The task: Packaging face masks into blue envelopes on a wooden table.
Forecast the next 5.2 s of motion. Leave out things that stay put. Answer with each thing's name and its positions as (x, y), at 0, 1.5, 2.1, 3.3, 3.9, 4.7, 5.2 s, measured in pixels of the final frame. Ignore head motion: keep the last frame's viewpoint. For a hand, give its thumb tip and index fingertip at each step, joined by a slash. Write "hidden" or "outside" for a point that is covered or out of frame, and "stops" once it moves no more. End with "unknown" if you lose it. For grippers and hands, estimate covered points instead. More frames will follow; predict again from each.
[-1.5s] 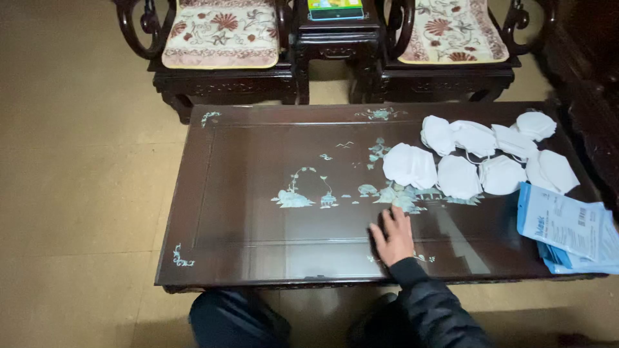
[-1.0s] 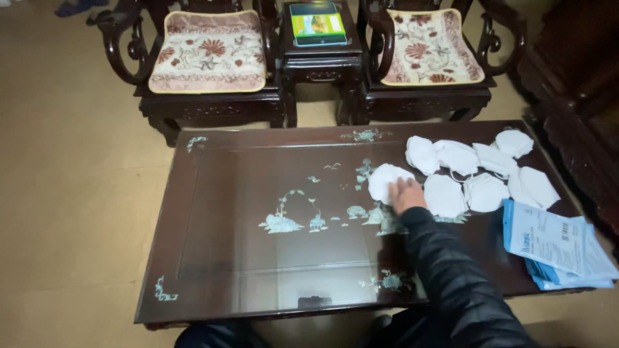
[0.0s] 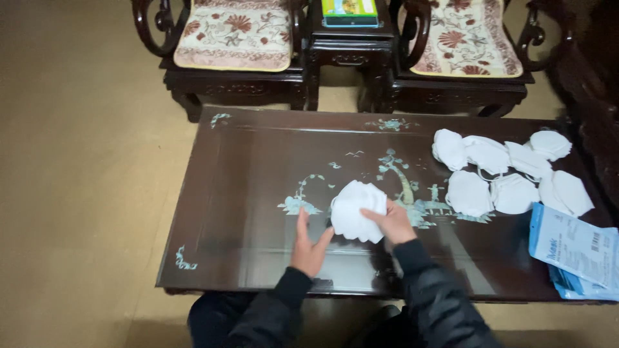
stack of white face masks: (359, 211) (224, 212) stops
blue mask envelope: (574, 246) (574, 246) (574, 246) (574, 246) (522, 210) (390, 225) (377, 227)
white face mask: hidden (249, 208) (332, 220) (333, 230) (335, 233) (334, 236) (339, 239)
left hand: (334, 230)/(302, 209) (245, 217)/(242, 212) (330, 230)/(323, 229) (336, 229)/(329, 227) (333, 233)/(335, 230) (334, 234)/(331, 232) (344, 240)/(340, 240)
right hand: (358, 210)/(365, 203) (386, 233)/(403, 219) (341, 227)/(343, 234) (444, 223)/(462, 215) (510, 234)/(507, 226) (366, 230)/(377, 228) (364, 240)/(367, 241)

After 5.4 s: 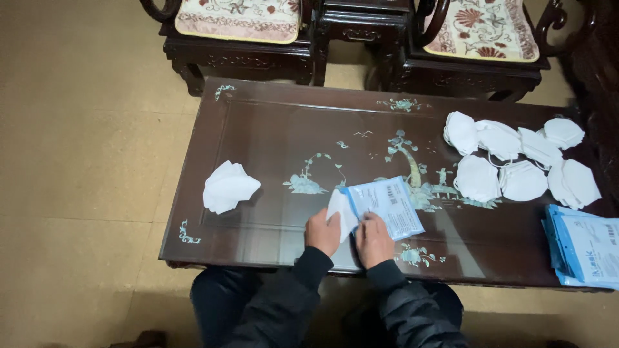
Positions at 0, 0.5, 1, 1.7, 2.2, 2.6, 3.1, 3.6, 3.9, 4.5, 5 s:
blue mask envelope: (384, 210) (380, 213) (375, 216) (372, 216) (372, 215) (389, 213) (418, 214) stops
white face mask: (341, 214) (346, 219) (354, 218) hidden hidden hidden hidden hidden hidden hidden hidden
white face mask: hidden hidden hidden hidden hidden hidden (237, 184) (268, 191) (333, 206) (339, 206) (337, 203)
left hand: (335, 215)/(332, 215) (342, 224)/(342, 224) (367, 202)/(367, 207) (360, 217)/(350, 219) (358, 213)/(347, 214) (313, 213)/(307, 207) (228, 198)/(217, 178) (263, 200)/(257, 194) (322, 213)/(319, 213) (335, 213)/(332, 214) (333, 218)/(331, 215)
right hand: (360, 224)/(364, 225) (357, 228)/(363, 229) (373, 216)/(382, 199) (367, 218)/(376, 198) (363, 218)/(367, 200) (375, 214)/(387, 201) (407, 214)/(418, 202) (404, 213)/(427, 199) (398, 203)/(391, 197) (342, 213)/(342, 216) (342, 217)/(342, 219)

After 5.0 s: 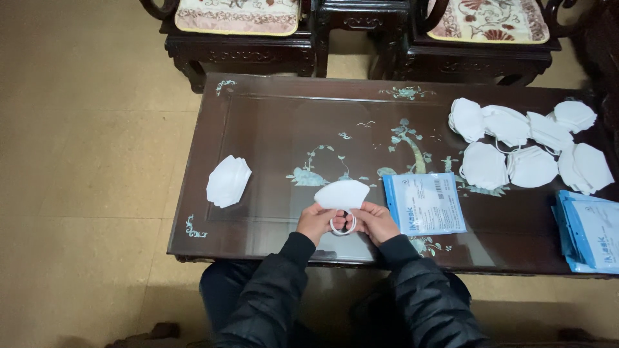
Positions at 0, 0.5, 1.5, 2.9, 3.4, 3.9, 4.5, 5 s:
blue mask envelope: (425, 204) (425, 204) (390, 201) (363, 207) (361, 206) (361, 205) (366, 207) (437, 197)
white face mask: (341, 195) (338, 208) (357, 219) hidden hidden hidden hidden hidden
left hand: (338, 211)/(336, 207) (340, 200)/(335, 198) (354, 211)/(348, 209) (358, 209)/(344, 213) (350, 208)/(348, 200) (349, 203)/(348, 196) (350, 202)/(346, 208) (226, 186)/(209, 183)
right hand: (346, 209)/(347, 211) (348, 205)/(355, 199) (368, 217)/(373, 213) (362, 211)/(373, 191) (361, 211)/(369, 190) (358, 207)/(363, 188) (357, 210)/(364, 189) (430, 196)/(435, 188)

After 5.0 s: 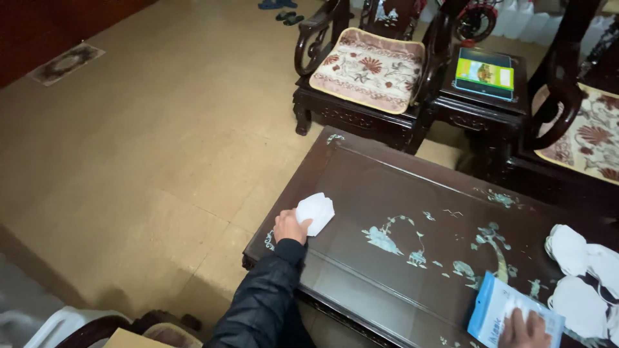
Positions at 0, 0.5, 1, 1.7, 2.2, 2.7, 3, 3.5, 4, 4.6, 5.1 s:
blue mask envelope: (516, 321) (518, 328) (522, 328) (522, 328) (522, 328) (521, 328) (480, 306) (455, 302) stops
white face mask: (315, 211) (344, 224) (424, 270) (418, 285) (411, 277) (413, 281) (424, 297) (415, 290) hidden hidden hidden
left hand: (310, 220)/(297, 212) (340, 230)/(340, 225) (417, 277)/(405, 273) (410, 284)/(409, 280) (418, 273)/(407, 271) (420, 276)/(410, 274) (434, 292)/(424, 291) (423, 289)/(414, 285) (468, 298)/(449, 293) (444, 295)/(425, 289) (444, 293)/(432, 292)
right hand: (508, 317)/(515, 311) (504, 316)/(530, 309) (423, 275)/(420, 284) (442, 284)/(428, 281) (445, 282)/(455, 284) (483, 315)/(498, 317) (451, 306)/(453, 307) (444, 298)/(450, 296) (455, 301)/(470, 285) (453, 301)/(466, 283) (449, 302)/(461, 283)

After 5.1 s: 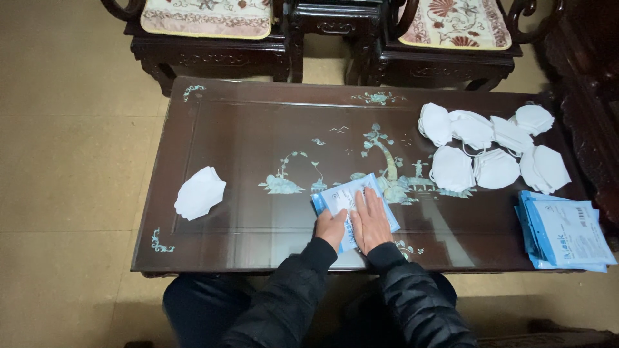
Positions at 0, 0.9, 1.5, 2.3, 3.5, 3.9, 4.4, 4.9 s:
blue mask envelope: (356, 212) (406, 208) stops
white face mask: hidden hidden (206, 188) (309, 205) (320, 193) (320, 221) (315, 209) (317, 210)
left hand: (346, 208)/(338, 211) (307, 213)/(305, 206) (202, 203)/(187, 191) (296, 203)/(291, 202) (314, 211)/(316, 209) (315, 226)/(315, 211) (318, 204)/(313, 202) (318, 205)/(314, 202)
right hand: (352, 214)/(358, 192) (396, 207)/(403, 192) (395, 204)/(405, 191) (395, 209)/(415, 191) (325, 209)/(325, 212) (331, 213)/(329, 208) (352, 201)/(360, 195) (379, 213)/(389, 206)

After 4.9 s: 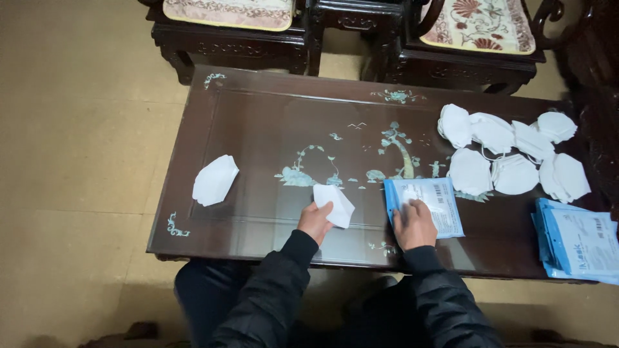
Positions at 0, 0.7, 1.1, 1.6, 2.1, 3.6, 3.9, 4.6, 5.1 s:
blue mask envelope: (424, 208) (373, 209) (366, 212) (369, 209) (367, 207) (426, 208) stops
white face mask: (334, 205) (335, 211) (340, 216) hidden hidden hidden hidden hidden hidden
white face mask: hidden hidden hidden hidden hidden hidden hidden (220, 175) (343, 196)
left hand: (335, 200)/(330, 197) (335, 212)/(331, 210) (337, 192)/(340, 202) (375, 194)/(348, 197) (362, 207)/(349, 210) (308, 201)/(307, 195) (241, 182)/(240, 179) (212, 188)/(191, 170) (331, 197)/(326, 197)
right hand: (395, 212)/(405, 206) (350, 217)/(355, 216) (362, 209)/(367, 205) (367, 208)/(376, 188) (366, 208)/(374, 188) (414, 207)/(427, 193) stops

